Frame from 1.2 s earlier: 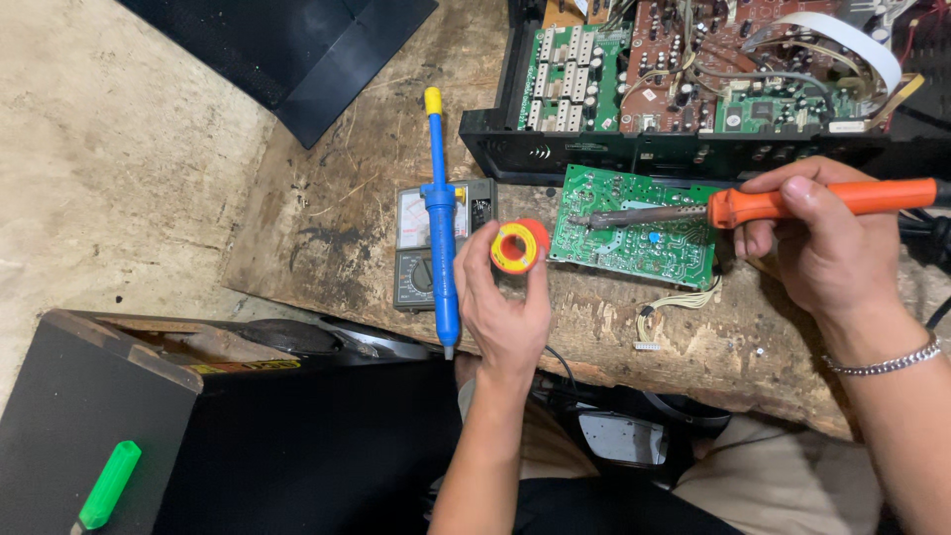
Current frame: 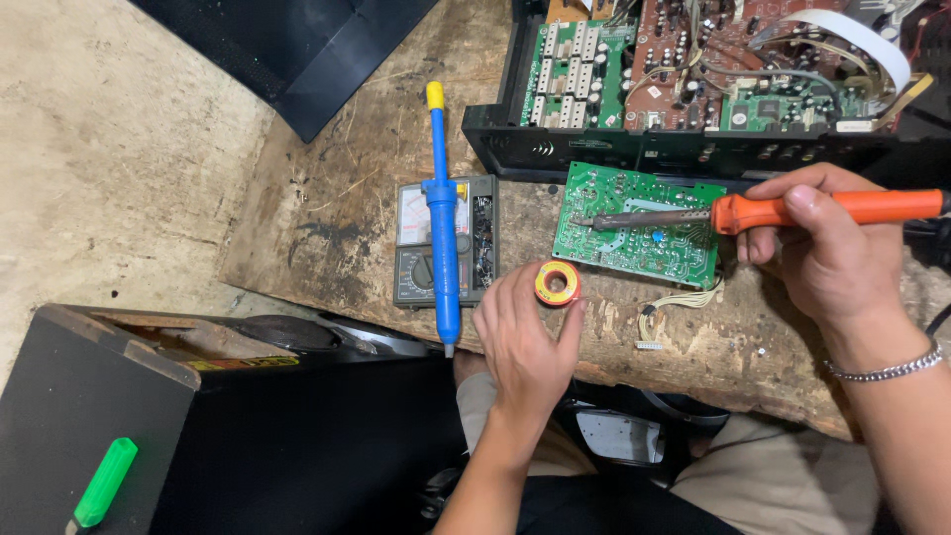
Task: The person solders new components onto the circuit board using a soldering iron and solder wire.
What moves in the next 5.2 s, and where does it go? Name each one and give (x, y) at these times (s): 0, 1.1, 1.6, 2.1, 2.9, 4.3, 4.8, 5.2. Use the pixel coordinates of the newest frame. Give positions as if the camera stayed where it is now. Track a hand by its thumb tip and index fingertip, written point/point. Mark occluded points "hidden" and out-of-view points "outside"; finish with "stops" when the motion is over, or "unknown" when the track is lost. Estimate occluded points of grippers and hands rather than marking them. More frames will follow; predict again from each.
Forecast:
blue and yellow desoldering pump: (443, 217) (444, 220) (407, 242) (669, 525) (352, 259) (439, 164) (437, 176) (534, 416)
orange-handled soldering iron: (755, 213) (757, 219) hidden hidden (761, 264) (747, 263) (758, 268) (802, 288)
left hand: (579, 302)/(535, 266) (473, 244)/(427, 218) (424, 261)/(414, 247) outside/(668, 486) (318, 311)/(378, 210) (428, 178)/(414, 115) (424, 190)/(426, 135) (569, 474)/(555, 392)

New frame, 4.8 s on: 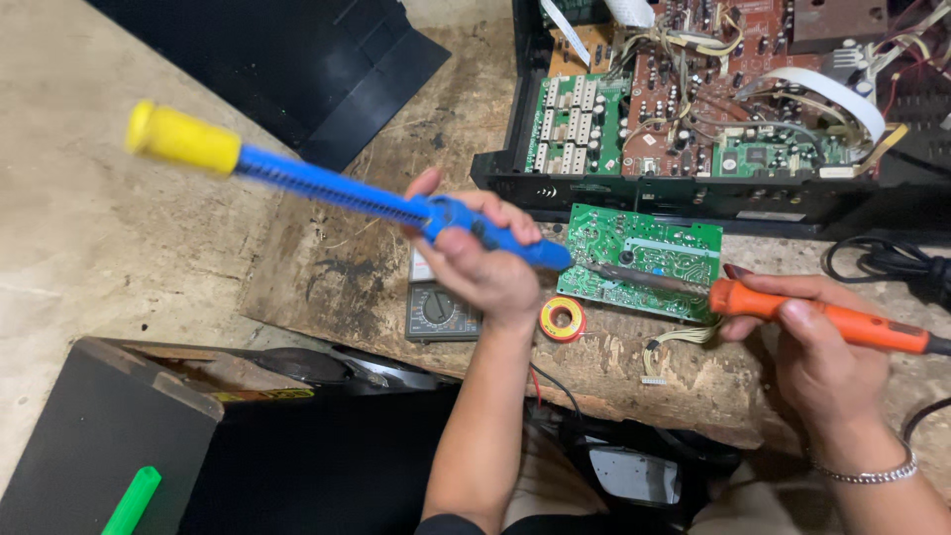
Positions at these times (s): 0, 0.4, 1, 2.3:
blue and yellow desoldering pump: (446, 221) (538, 445) (654, 503) (511, 364)
orange-handled soldering iron: (753, 302) (794, 322) (679, 422) (731, 327)
left hand: (435, 234)/(437, 184) (573, 504)/(559, 422) (646, 503)/(656, 455) (547, 352)/(532, 341)
right hand: (787, 309)/(754, 282) (860, 355)/(801, 301) (739, 494)/(678, 432) (769, 349)/(743, 309)

